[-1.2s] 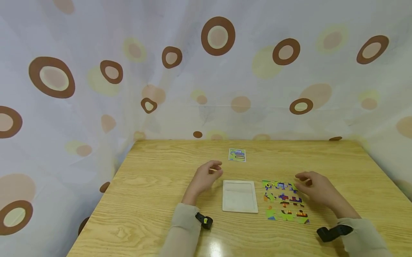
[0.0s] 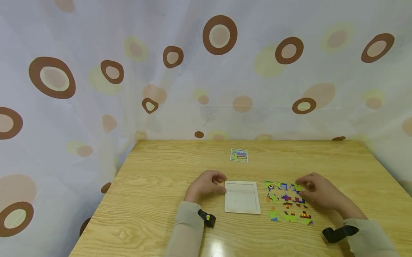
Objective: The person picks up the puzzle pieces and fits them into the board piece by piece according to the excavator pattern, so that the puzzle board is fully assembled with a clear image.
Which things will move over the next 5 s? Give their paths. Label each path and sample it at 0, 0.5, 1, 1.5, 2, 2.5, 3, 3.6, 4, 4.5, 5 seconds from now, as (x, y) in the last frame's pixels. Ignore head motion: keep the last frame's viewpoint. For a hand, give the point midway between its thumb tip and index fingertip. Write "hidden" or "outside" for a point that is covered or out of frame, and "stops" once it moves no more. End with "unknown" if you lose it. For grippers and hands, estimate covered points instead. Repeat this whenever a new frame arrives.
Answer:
green and purple corner puzzle piece: (297, 188) (297, 187) (296, 188) (296, 186) (290, 183) (280, 181) (271, 180) (255, 183) (247, 185) (237, 188) (233, 189)
right hand: (298, 186) (297, 186) (297, 186) (298, 183) (293, 180) (283, 178) (273, 177) (258, 182) (251, 183) (242, 186) (238, 186)

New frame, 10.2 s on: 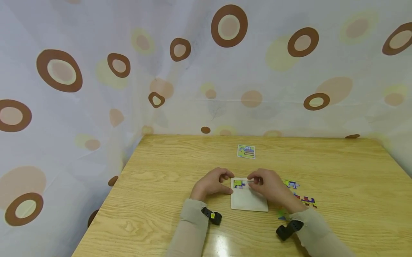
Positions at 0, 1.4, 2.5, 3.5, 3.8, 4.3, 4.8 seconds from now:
green and purple corner puzzle piece: (239, 184) (239, 184) (244, 186) (252, 186) (256, 186) stops
right hand: (251, 180) (259, 183) (249, 189) (253, 186) (257, 186) (260, 186) (260, 185)

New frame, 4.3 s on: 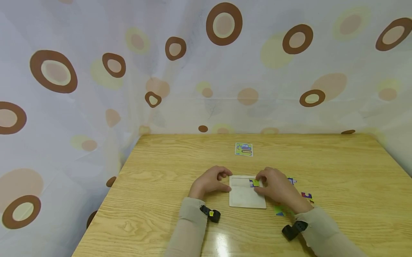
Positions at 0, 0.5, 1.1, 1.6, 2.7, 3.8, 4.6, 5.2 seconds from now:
blue and green cab puzzle piece: (290, 181) (290, 181) (290, 181) (290, 181) (289, 180) (259, 176) (246, 182) (246, 182)
right hand: (257, 183) (258, 183) (286, 169) (292, 173) (290, 179) (262, 175) (248, 180) (248, 180)

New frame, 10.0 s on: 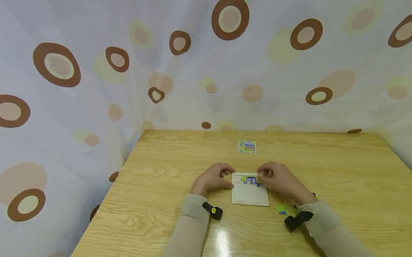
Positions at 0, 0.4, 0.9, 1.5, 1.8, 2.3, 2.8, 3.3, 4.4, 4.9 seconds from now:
green corner puzzle piece with eye: hidden hidden (278, 177) (279, 177) (278, 176) (272, 174) (258, 175) (243, 178) (239, 179) (239, 179)
right hand: (260, 173) (268, 169) (276, 173) (278, 176) (278, 174) (272, 173) (259, 174) (245, 177) (240, 178) (240, 178)

